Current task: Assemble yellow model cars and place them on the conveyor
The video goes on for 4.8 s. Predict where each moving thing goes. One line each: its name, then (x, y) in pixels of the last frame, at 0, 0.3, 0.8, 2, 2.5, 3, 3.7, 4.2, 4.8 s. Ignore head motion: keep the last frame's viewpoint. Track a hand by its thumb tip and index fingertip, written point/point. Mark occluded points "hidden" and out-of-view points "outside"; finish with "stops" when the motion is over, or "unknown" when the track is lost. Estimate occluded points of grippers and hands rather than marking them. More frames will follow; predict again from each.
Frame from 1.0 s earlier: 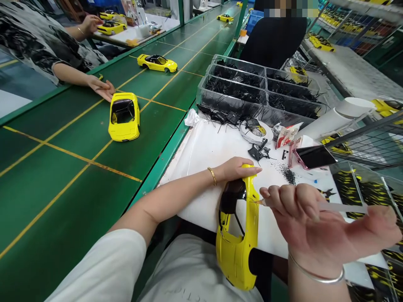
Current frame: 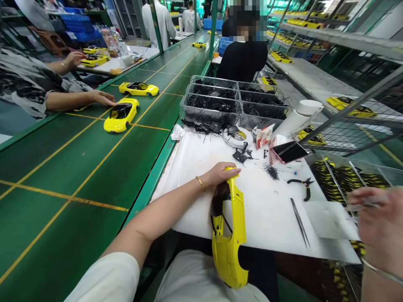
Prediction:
yellow model car body: (229, 228) (228, 229) (228, 227) (229, 225) (233, 213) (231, 220) (229, 226) stops
glue syringe: (372, 202) outside (380, 219) stops
metal tweezers: (300, 221) (300, 221) (317, 205) (304, 197) (296, 188) (285, 177) (272, 170) (272, 178) (283, 184)
left hand: (242, 170)/(231, 176) (240, 170)/(230, 175) (238, 169)/(230, 176) (241, 170)/(232, 176) (243, 172)/(237, 177) (250, 169)/(248, 173) (244, 162)/(241, 172) (244, 161)/(239, 170) (242, 171)/(240, 173)
right hand: (371, 189)/(354, 197) (323, 217)/(333, 205) (297, 201)/(294, 197) (287, 191)/(286, 192) unknown

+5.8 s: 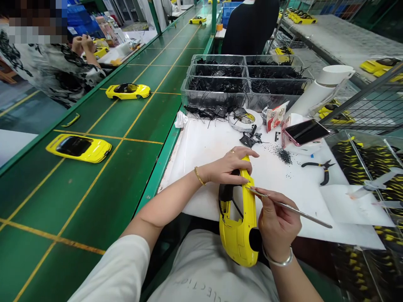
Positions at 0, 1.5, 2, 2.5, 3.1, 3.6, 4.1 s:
yellow model car body: (239, 214) (258, 224) (258, 203) (250, 199) (228, 193) (230, 194) (230, 196)
glue syringe: (389, 205) (389, 205) outside (347, 205) (252, 186) (252, 188) (253, 192)
metal tweezers: (291, 208) (315, 205) stops
left hand: (250, 184)/(248, 178) (207, 223)/(224, 189) (219, 176)/(218, 168) (220, 217)/(215, 170) stops
right hand: (261, 197)/(267, 196) (255, 210)/(245, 193) outside (306, 205)/(313, 196) (266, 179)/(257, 186) (266, 184)/(259, 193) (271, 183)/(263, 194)

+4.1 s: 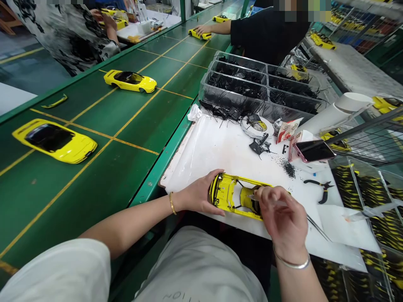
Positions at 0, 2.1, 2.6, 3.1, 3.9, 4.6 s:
yellow model car body: (246, 198) (271, 211) (271, 211) (271, 211) (271, 211) (259, 201)
glue syringe: (266, 198) hidden (389, 240) stops
black plastic panel: hidden (226, 112) (281, 174) (287, 208) (289, 211) (270, 202)
left hand: (225, 217)/(225, 170) (223, 108)/(224, 106) (268, 169)/(270, 161) (286, 230)/(266, 191) (268, 217)/(286, 223) (242, 203)/(237, 209)

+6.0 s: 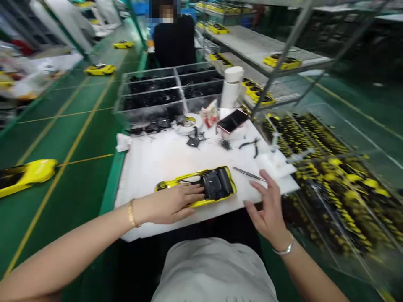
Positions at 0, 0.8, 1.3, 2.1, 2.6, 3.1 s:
yellow model car body: (196, 190) (192, 195) (174, 199) (188, 193) (185, 194) (190, 193)
black and yellow car part: hidden hidden (183, 230) (159, 203) (159, 205) (161, 202)
left hand: (194, 210)/(207, 199) (185, 221)/(200, 203) (186, 233)/(203, 226) (148, 190)/(157, 203) (145, 191)/(155, 202) (151, 189)/(157, 202)

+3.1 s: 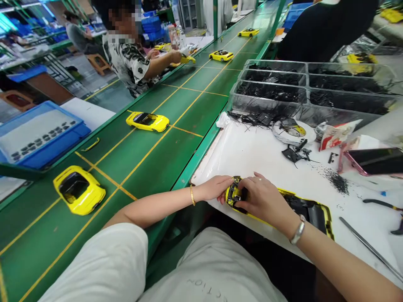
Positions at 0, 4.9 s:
yellow model car body: (278, 210) (171, 134)
yellow model car body: (148, 122) (277, 215)
left hand: (238, 178)/(232, 190) (301, 159)/(279, 168)
right hand: (237, 200)/(239, 190) outside

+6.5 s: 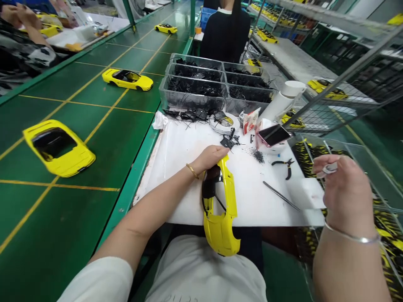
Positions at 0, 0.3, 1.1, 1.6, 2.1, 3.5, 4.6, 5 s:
glue syringe: (329, 169) (332, 177) (341, 197) stops
metal tweezers: (281, 195) (281, 195) (289, 185) (283, 186) (283, 187) (254, 183) (243, 175) (273, 191)
left hand: (230, 149)/(219, 157) (230, 150)/(220, 158) (230, 150)/(224, 160) (230, 151)/(225, 160) (232, 150)/(230, 158) (233, 154)/(235, 155) (231, 154)/(235, 152) (233, 162)/(224, 159)
right hand: (334, 159)/(314, 162) (304, 181)/(316, 166) (271, 181)/(272, 180) (270, 181)/(268, 180) (270, 183)/(268, 182) (240, 184)/(246, 184) (229, 176)/(233, 171) (267, 191)/(270, 185)

